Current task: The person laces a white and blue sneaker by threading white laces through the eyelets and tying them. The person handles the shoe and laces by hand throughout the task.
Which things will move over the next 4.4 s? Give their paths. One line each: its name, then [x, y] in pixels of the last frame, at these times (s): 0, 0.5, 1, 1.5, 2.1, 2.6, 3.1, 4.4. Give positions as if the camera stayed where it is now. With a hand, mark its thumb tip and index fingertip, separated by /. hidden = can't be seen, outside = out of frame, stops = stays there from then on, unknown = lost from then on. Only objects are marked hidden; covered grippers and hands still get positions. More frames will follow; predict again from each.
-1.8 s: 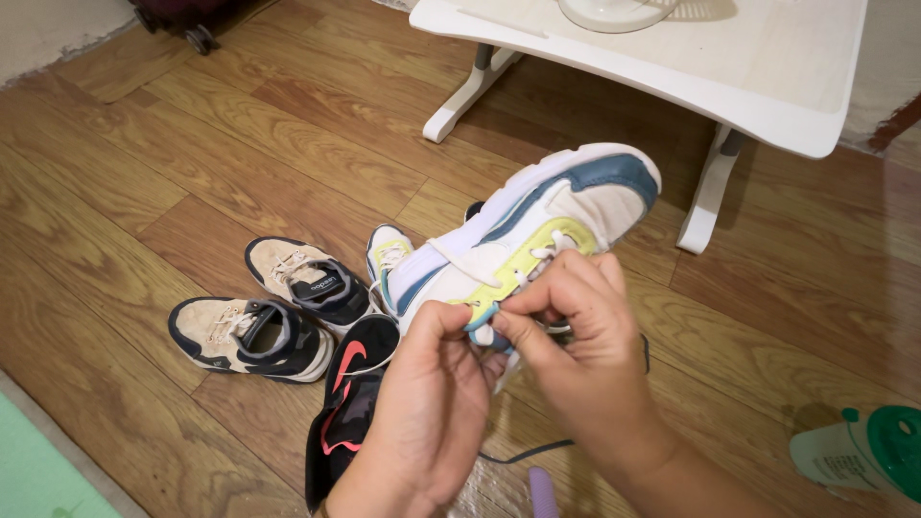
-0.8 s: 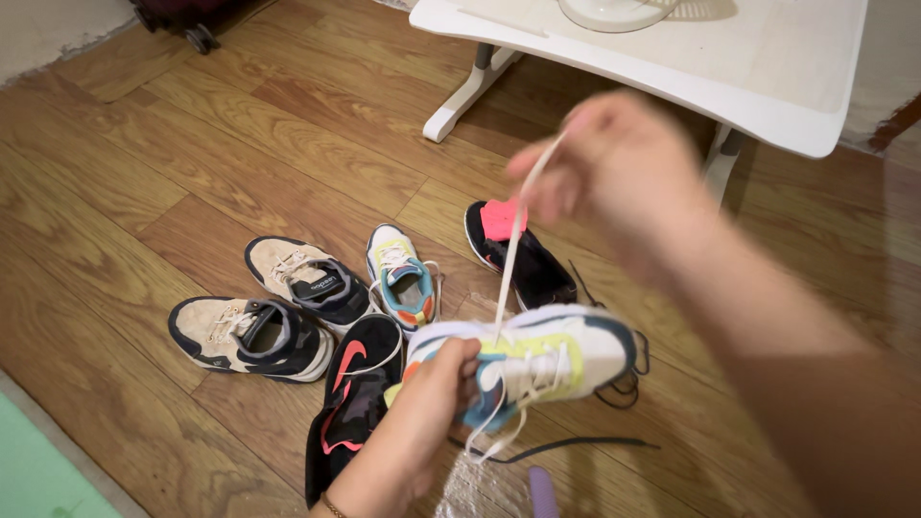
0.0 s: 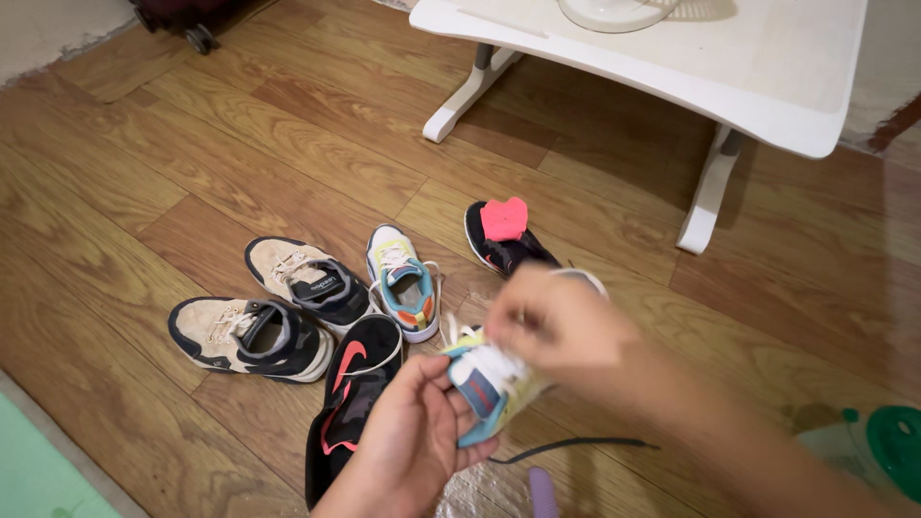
white and blue sneaker with yellow trim: [497, 371] [497, 324] [487, 331] [478, 339] [477, 338] [485, 375] [488, 405] [494, 420]
white shoelace: [492, 357] [487, 320] [468, 334] [472, 362] [477, 342] [499, 386] [488, 395] [495, 388]
left hand: [440, 358]/[485, 360] [427, 364]/[468, 353] [441, 370]/[480, 361] [460, 379]/[474, 362] [478, 373]/[478, 361] [460, 393]/[460, 390] [444, 398]/[446, 398] [451, 410]/[441, 382]
right hand: [500, 330]/[499, 317] [493, 366]/[497, 369] [482, 376]/[492, 370] [488, 370]/[488, 385] [501, 361]/[478, 351] [496, 338]/[483, 317] [493, 356]/[504, 343] [516, 323]/[513, 312]

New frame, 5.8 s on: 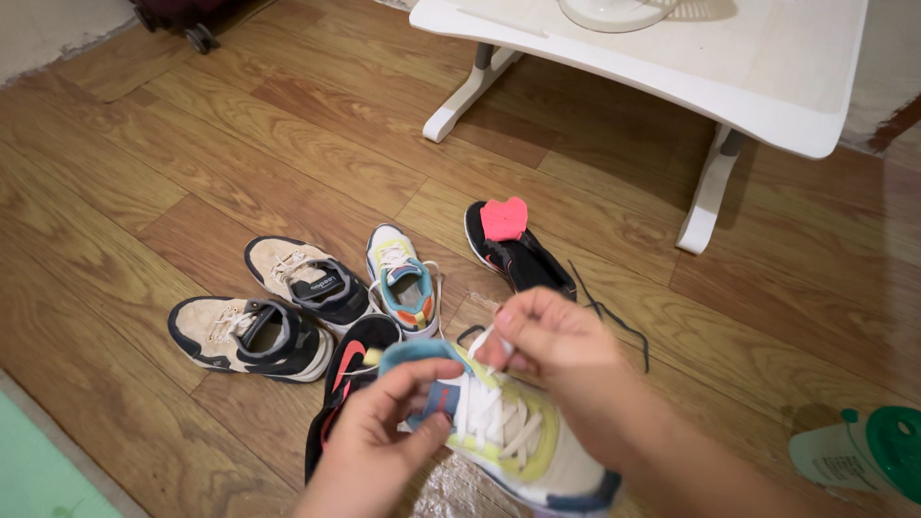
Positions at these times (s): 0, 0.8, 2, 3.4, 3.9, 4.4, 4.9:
white and blue sneaker with yellow trim: [497, 423] [567, 358] [535, 367] [435, 368] [437, 369] [441, 374] [453, 378]
white shoelace: [492, 388] [571, 311] [537, 297] [577, 277] [640, 307] [468, 367] [483, 378]
left hand: [451, 427]/[458, 375] [468, 419]/[460, 379] [531, 459]/[491, 389] [421, 385]/[400, 362] [434, 397]/[389, 359] [441, 406]/[389, 351] [463, 406]/[406, 352]
right hand: [503, 312]/[501, 321] [572, 230]/[577, 223] [585, 172]/[579, 171] [772, 131]/[775, 116] [862, 149]/[853, 148] [477, 315]/[466, 312] [476, 339]/[475, 336]

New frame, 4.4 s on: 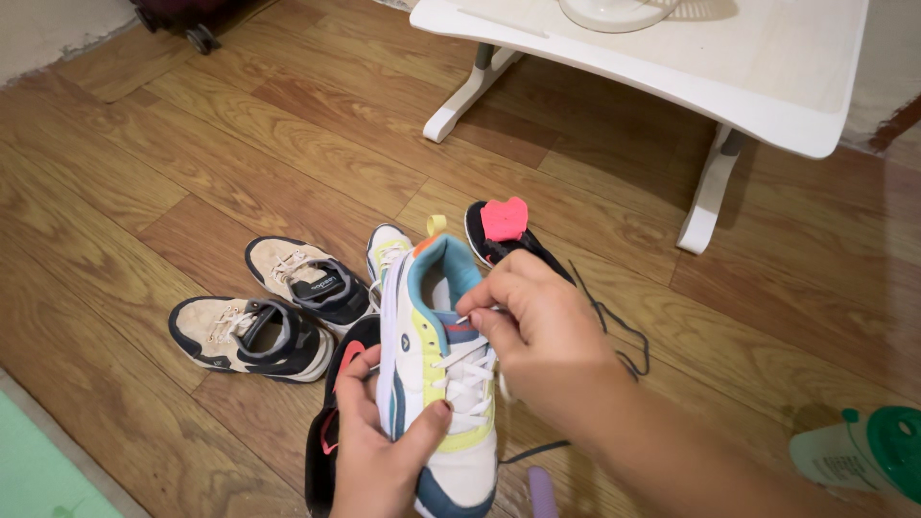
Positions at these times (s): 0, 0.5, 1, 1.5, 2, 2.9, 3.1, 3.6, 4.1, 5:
white and blue sneaker with yellow trim: [440, 374] [453, 377] [460, 384] [466, 389] [451, 387] [478, 429] [467, 407] [456, 396] [460, 400] [476, 382]
white shoelace: [468, 367] [483, 377] [491, 392] [493, 404] [460, 375] [475, 310] [463, 404] [462, 403] [460, 403] [394, 356]
left hand: [441, 405]/[389, 351] [462, 405]/[406, 352] [472, 415]/[421, 355] [476, 421]/[427, 360] [467, 411]/[409, 354] [461, 452]/[442, 409] [446, 439]/[432, 389] [442, 432]/[418, 372] [422, 390]/[441, 366] [294, 309]/[320, 296]
right hand: [476, 314]/[465, 312] [476, 339]/[474, 335] [481, 351]/[477, 339] [477, 353]/[473, 319] [445, 350]/[446, 345] [516, 201]/[513, 136] [495, 301]/[485, 293] [460, 402]/[476, 383] [463, 399]/[476, 389] [465, 365]/[476, 314]

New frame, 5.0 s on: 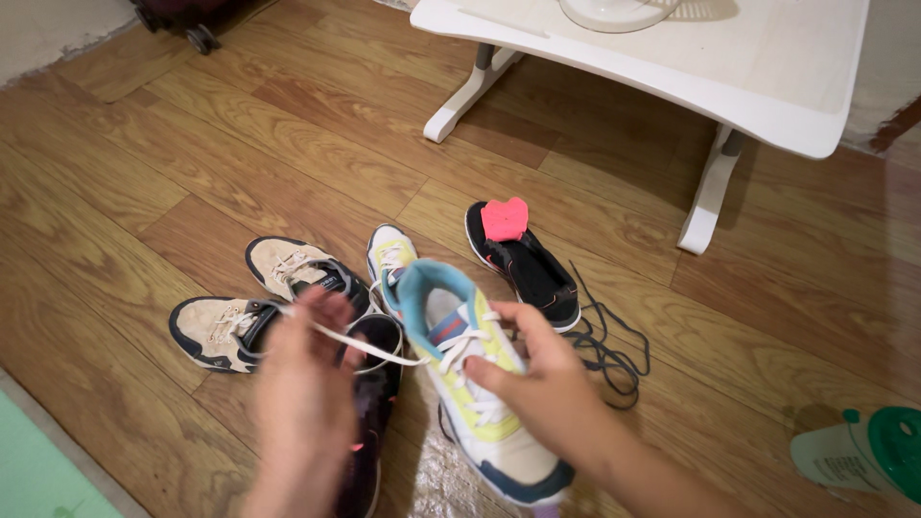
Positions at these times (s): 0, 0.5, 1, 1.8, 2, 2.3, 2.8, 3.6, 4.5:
white and blue sneaker with yellow trim: [478, 383] [520, 318] [495, 270] [477, 298] [477, 305] [474, 308] [480, 302] [495, 417] [535, 454]
white shoelace: [396, 357] [336, 278] [436, 263] [468, 269] [468, 274] [464, 273] [474, 298] [468, 355] [496, 362]
left hand: [295, 309]/[322, 297] [82, 193]/[141, 184] [393, 212]/[413, 194] [439, 225]/[452, 206] [444, 231]/[433, 164] [442, 232]/[398, 136] [435, 262]/[396, 138] [442, 330]/[445, 308] [453, 426]/[487, 363]
right hand: [467, 366]/[478, 314] [509, 308]/[526, 271] [491, 255]/[501, 229] [466, 286]/[471, 244] [460, 294]/[467, 256] [452, 300]/[464, 247] [488, 244]/[471, 235] [468, 235]/[459, 247] [577, 256]/[576, 247]

